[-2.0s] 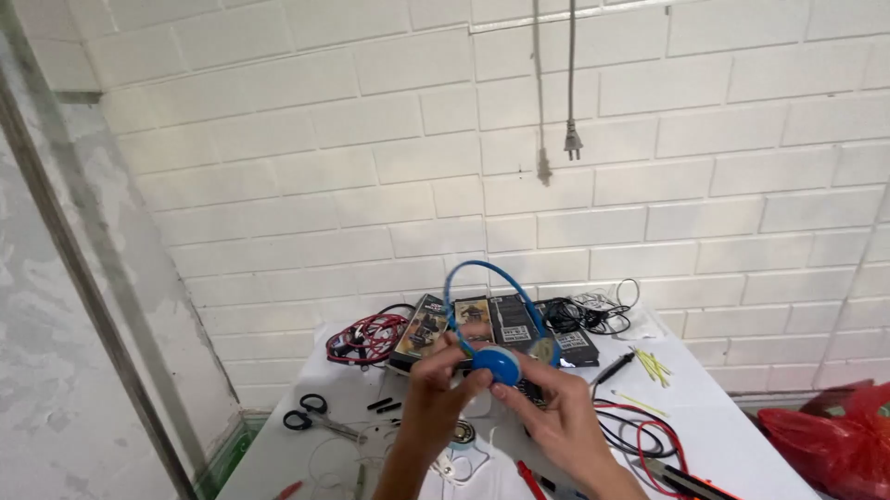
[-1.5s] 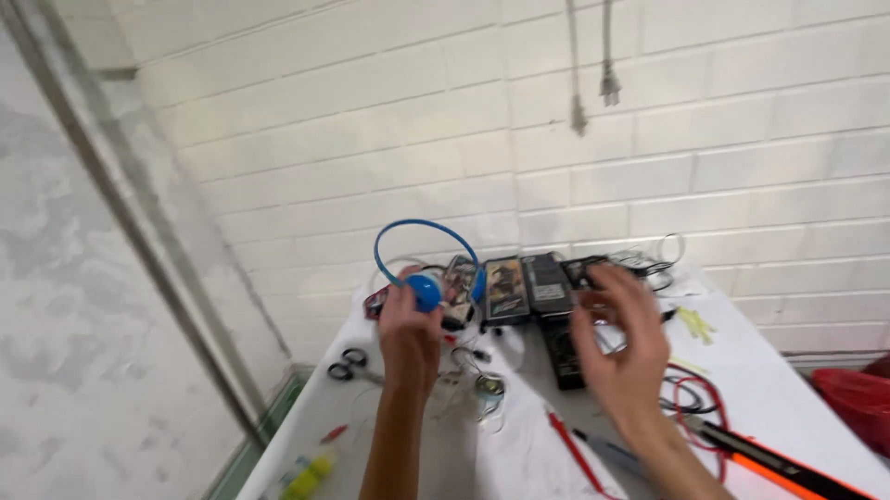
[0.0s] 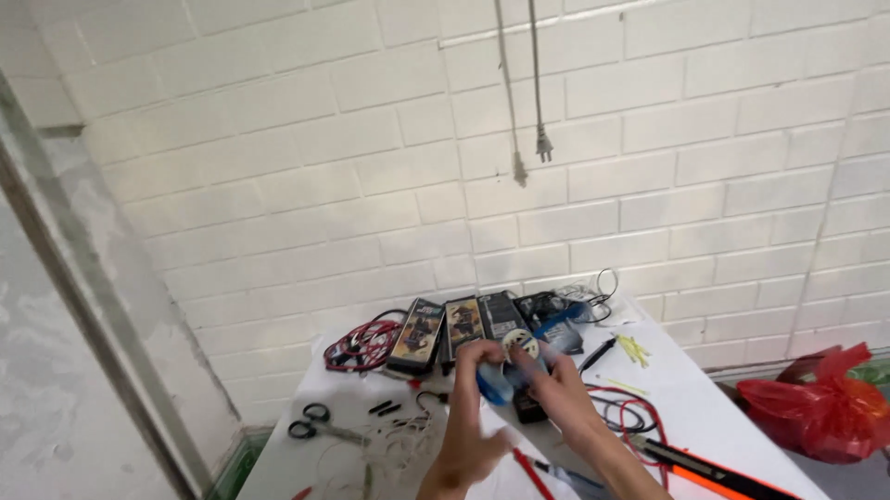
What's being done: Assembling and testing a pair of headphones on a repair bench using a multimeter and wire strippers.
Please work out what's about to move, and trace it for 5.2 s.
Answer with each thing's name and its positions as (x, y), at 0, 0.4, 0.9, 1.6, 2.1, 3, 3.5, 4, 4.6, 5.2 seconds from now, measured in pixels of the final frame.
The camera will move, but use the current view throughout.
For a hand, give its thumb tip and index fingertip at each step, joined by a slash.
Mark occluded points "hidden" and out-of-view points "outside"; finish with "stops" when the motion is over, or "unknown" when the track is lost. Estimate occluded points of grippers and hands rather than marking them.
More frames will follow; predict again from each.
blue headphones: (521, 358) (544, 374) (537, 395) (529, 385) (532, 393) (526, 423) (502, 415) (536, 391) (519, 366) (471, 350)
light blue ear pad with speaker: (524, 379) (537, 383) (533, 387) (526, 394) (532, 392) (541, 388) (551, 366) (552, 369) (567, 345) (581, 322)
left hand: (510, 424)/(501, 353) (500, 381)/(506, 363) (496, 373)/(504, 368) (494, 378)/(501, 386) (504, 381)/(502, 391) (515, 396)/(520, 388) (520, 389)/(524, 364) (520, 382)/(520, 357) (516, 376)/(522, 350) (474, 355)/(468, 336)
right hand: (511, 344)/(505, 353) (500, 380)/(488, 382) (499, 387)/(484, 389) (490, 401)/(479, 413) (507, 396)/(498, 393) (514, 398)/(512, 405) (511, 374)/(535, 380) (511, 368)/(514, 381) (513, 363)/(521, 380) (614, 304)/(567, 313)

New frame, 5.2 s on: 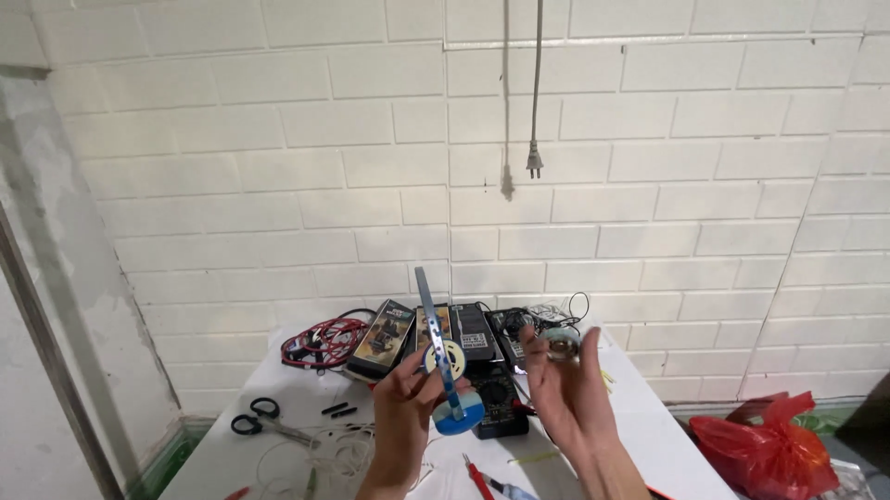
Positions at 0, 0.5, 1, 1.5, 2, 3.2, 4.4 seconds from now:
blue headphones: (444, 358) (454, 358) (466, 367) (502, 378) (521, 380) (526, 382) (527, 382)
light blue ear pad with speaker: (560, 342) (560, 349) (542, 355) (508, 360) (490, 378) (482, 377) (482, 379)
left hand: (446, 364)/(441, 343) (452, 371)/(440, 346) (462, 376)/(453, 349) (463, 381)/(444, 341) (461, 387)/(444, 344) (461, 394)/(448, 349) (462, 394)/(451, 349)
right hand: (593, 327)/(545, 331) (582, 328)/(554, 360) (556, 346)/(521, 333) (525, 347)/(495, 330) (498, 382)/(492, 354) (492, 371)/(480, 360) (486, 384)/(484, 352)

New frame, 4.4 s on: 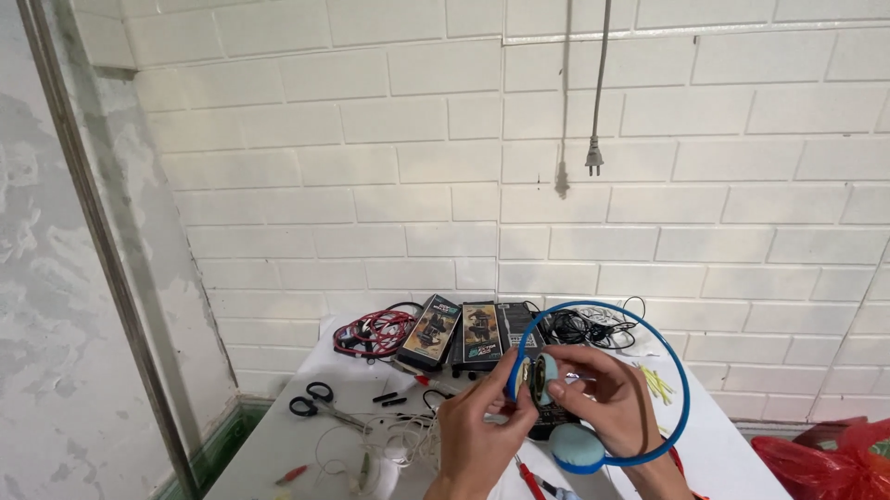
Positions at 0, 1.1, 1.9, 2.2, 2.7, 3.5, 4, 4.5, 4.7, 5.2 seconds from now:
blue headphones: (595, 386) (603, 383) (605, 380) (597, 383) (596, 412) (577, 392) (612, 419) (605, 413) (604, 402) (615, 400)
light blue ear pad with speaker: (544, 379) (545, 377) (547, 386) (533, 371) (537, 373) (533, 379) (546, 406) (545, 402) (555, 401) (565, 394)
left hand: (524, 393)/(515, 346) (537, 401)/(526, 344) (541, 413)/(530, 360) (541, 400)/(517, 343) (538, 395)/(517, 347) (515, 374)/(542, 369) (539, 419)/(550, 366) (532, 402)/(545, 382) (527, 393)/(534, 370) (530, 399)/(544, 368)
right hand: (548, 385)/(546, 352) (547, 383)/(550, 358) (551, 378)/(555, 376) (540, 379)/(546, 362) (548, 382)/(548, 349) (545, 380)/(539, 356) (552, 403)/(562, 398) (534, 429)/(557, 381) (557, 425)/(547, 375) (571, 418)/(551, 371)

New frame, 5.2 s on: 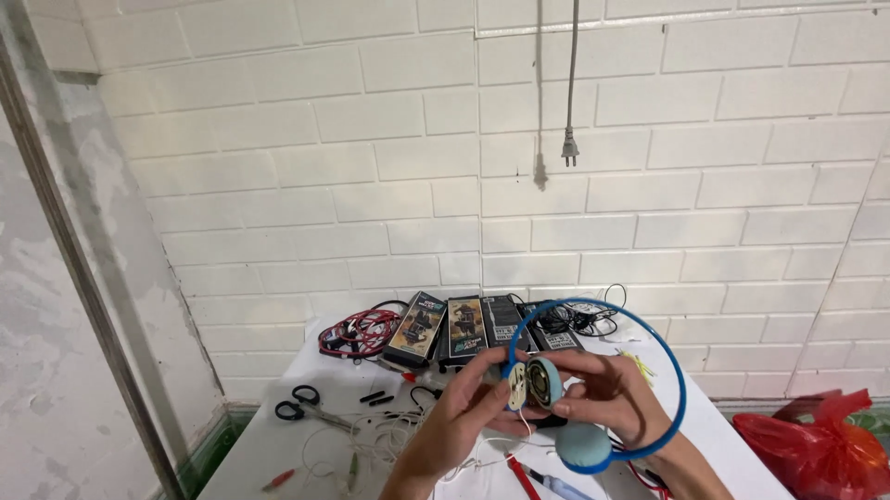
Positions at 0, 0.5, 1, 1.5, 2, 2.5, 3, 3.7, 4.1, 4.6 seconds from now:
blue headphones: (592, 385) (599, 393) (597, 396) (601, 400) (605, 398) (604, 397) (606, 398) stops
light blue ear pad with speaker: (545, 382) (535, 390) (528, 395) (529, 393) (533, 397) (532, 398) (535, 397) (547, 398) (551, 388) (541, 398)
left hand: (510, 388)/(524, 358) (516, 400)/(527, 363) (519, 406)/(528, 360) (516, 403)/(528, 368) (520, 403)/(534, 371) (519, 401)/(533, 375) (526, 406)/(534, 373) stops
right hand: (552, 405)/(531, 360) (535, 421)/(537, 370) (535, 427)/(535, 383) (529, 424)/(538, 380) (532, 431)/(538, 381) (533, 431)/(534, 380) (532, 429)/(538, 383) (547, 421)/(547, 374) (558, 417)/(552, 368) (543, 424)/(542, 377)

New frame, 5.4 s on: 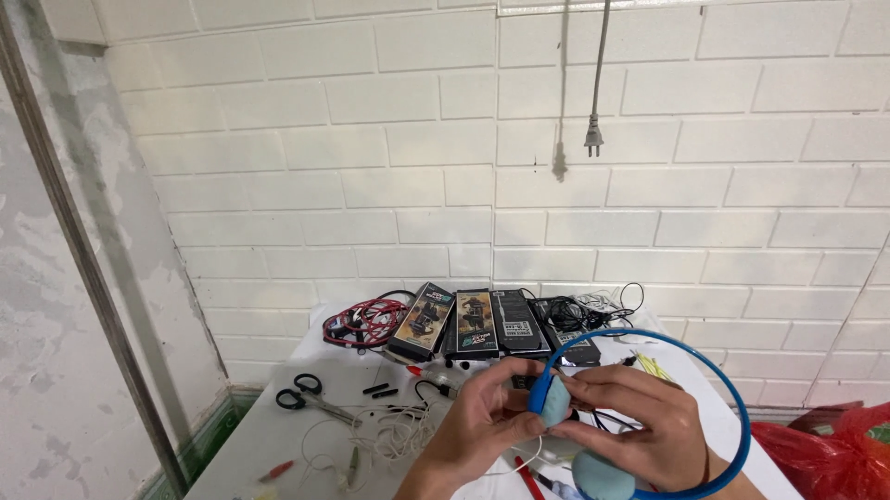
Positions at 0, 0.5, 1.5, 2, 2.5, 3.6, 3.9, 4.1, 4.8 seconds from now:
blue headphones: (636, 415) (634, 410) (585, 390) (548, 357) (528, 393) (548, 387) (545, 385) (542, 386) (532, 381)
light blue ear pad with speaker: (555, 401) (554, 401) (609, 372) outside (618, 340) (716, 417) (719, 402) (700, 388) (695, 363)
left hand: (547, 421)/(550, 375) (551, 426)/(549, 389) (518, 384)/(535, 375) (494, 363)/(518, 345) (525, 378)/(533, 364) (535, 390)/(531, 372) (534, 385)/(537, 374) (531, 384)/(530, 379) (526, 384)/(527, 378)
right hand: (558, 435)/(564, 393) (562, 431)/(563, 390) (628, 385)/(588, 368) (785, 460)/(738, 479) (618, 363)/(605, 312) (769, 429)/(657, 373) (768, 406)/(664, 361) (742, 387)/(653, 348) (733, 356)/(663, 334)

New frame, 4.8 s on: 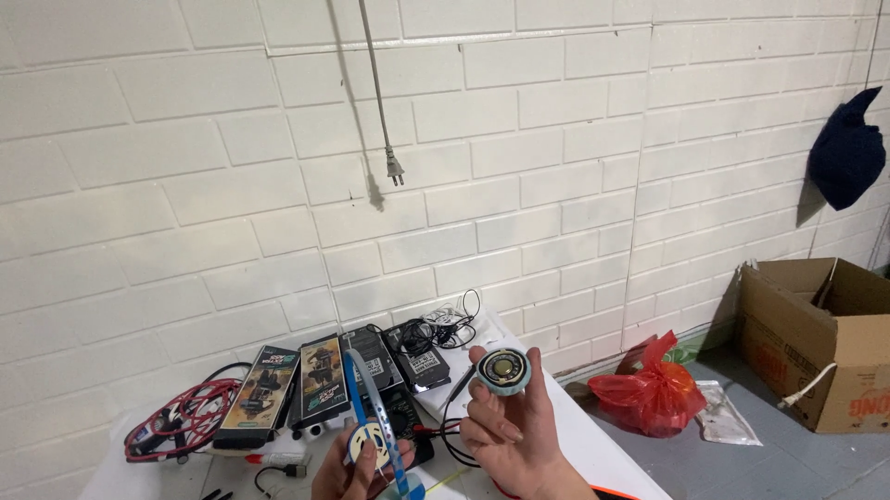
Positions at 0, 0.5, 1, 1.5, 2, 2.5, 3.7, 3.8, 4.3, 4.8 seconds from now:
blue headphones: (377, 431) (378, 433) (374, 438) (379, 443) (417, 446) (422, 450) (443, 452) (442, 453) (446, 447) (454, 440)
light blue ear pad with speaker: (503, 369) (478, 356) (428, 387) (417, 410) (405, 427) (409, 420) (384, 451) (385, 452) (393, 438) (388, 444)
left hand: (369, 437)/(373, 428) (370, 438)/(374, 430) (360, 437)/(363, 423) (353, 437)/(355, 421) (352, 447)/(344, 422) (353, 451)/(348, 421) (368, 468)/(343, 411) (365, 467)/(342, 408) (381, 473)/(339, 399) (370, 489)/(359, 397)
right hand: (530, 352)/(472, 350) (502, 346)/(480, 335) (421, 415)/(424, 347) (432, 413)/(412, 379) (414, 451)/(393, 388) (418, 453)/(405, 389) (380, 490)/(385, 427) (380, 488)/(386, 426) (393, 478)/(397, 416) (390, 476)/(397, 420)

